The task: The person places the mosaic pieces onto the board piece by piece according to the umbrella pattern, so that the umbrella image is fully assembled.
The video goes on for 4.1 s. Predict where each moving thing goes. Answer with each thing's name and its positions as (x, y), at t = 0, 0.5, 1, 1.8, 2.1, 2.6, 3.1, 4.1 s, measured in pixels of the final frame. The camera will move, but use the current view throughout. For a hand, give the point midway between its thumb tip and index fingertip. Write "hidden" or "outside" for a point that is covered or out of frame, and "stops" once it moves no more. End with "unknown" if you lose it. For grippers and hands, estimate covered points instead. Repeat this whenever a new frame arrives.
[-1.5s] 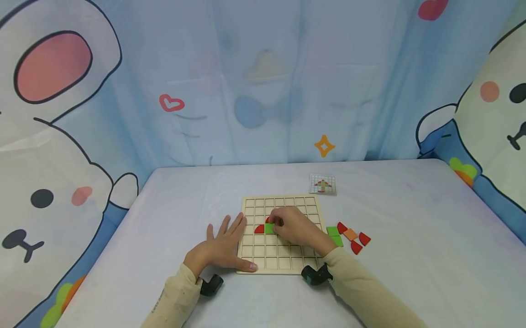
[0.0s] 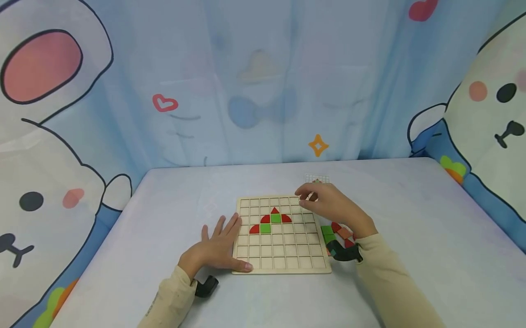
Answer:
orange square tile: (344, 233) (344, 233) (345, 233) (340, 206) (338, 197) (300, 196) (284, 203) (276, 225)
right hand: (311, 199) (318, 203) (349, 224) (362, 214) (349, 194) (314, 194) (300, 202) (291, 218)

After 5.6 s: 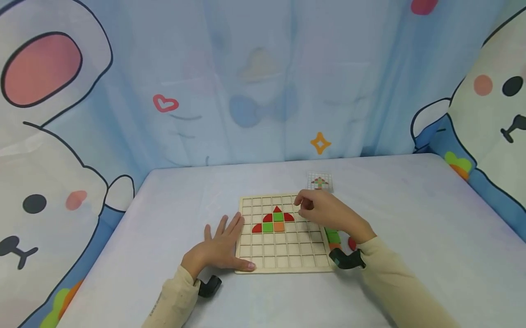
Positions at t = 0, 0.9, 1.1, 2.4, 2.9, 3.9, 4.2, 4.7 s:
green square tile: hidden (330, 229) (329, 228) (313, 209) (297, 217) (290, 226) stops
right hand: (312, 208) (340, 228) (341, 229) (327, 204) (313, 214) (305, 221) stops

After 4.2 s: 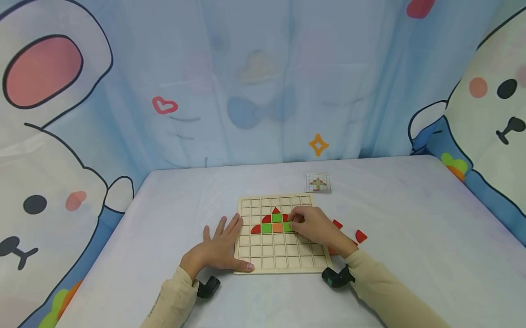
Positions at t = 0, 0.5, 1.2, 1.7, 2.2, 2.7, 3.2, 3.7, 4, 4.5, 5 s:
red quarter-circle tile: (338, 224) (338, 224) (338, 224) (338, 224) (338, 224) (336, 224) (334, 222) (327, 214) (320, 208) (312, 210) (304, 220)
right hand: (303, 222) (302, 222) (303, 221) (311, 214) (343, 216) (348, 223) (347, 223) (342, 210) (336, 205) (326, 206) (318, 214)

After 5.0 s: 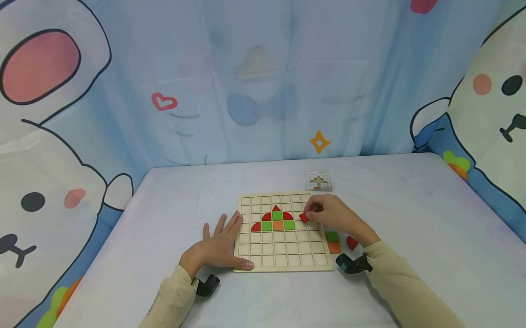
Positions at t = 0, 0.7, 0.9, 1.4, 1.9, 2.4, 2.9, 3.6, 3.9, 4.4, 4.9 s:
green square tile: (333, 237) (333, 237) (333, 237) (333, 237) (333, 237) (333, 237) (332, 237) (330, 233) (327, 220) (309, 217) (293, 223)
right hand: (319, 212) (314, 219) (314, 220) (312, 221) (312, 222) (329, 210) (345, 232) (345, 230) (338, 214) (322, 213) (308, 219)

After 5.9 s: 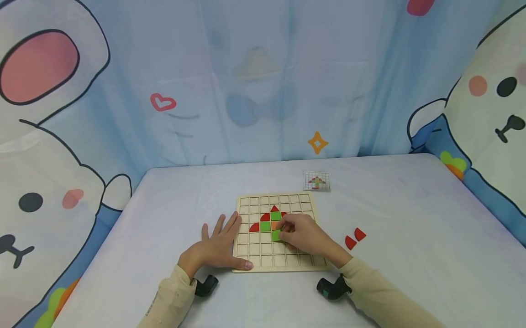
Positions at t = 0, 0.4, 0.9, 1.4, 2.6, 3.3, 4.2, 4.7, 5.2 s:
orange square tile: (333, 248) (333, 248) (333, 248) (333, 248) (331, 229) (296, 217) (279, 242) (278, 246) (277, 247)
right hand: (292, 231) (292, 231) (292, 232) (308, 221) (338, 225) (310, 214) (294, 237) (294, 240) (293, 242)

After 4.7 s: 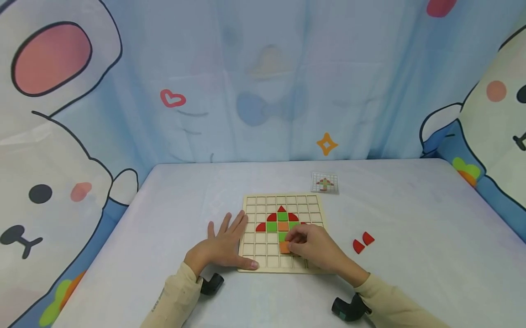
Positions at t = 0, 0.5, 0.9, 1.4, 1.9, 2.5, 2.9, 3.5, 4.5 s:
red quarter-circle tile: (368, 239) (368, 239) (368, 239) (368, 240) (368, 242) (361, 225) (356, 214) (314, 226) (290, 243)
right hand: (301, 242) (301, 244) (302, 243) (331, 227) (377, 236) (378, 227) (366, 212) (338, 209) (303, 244)

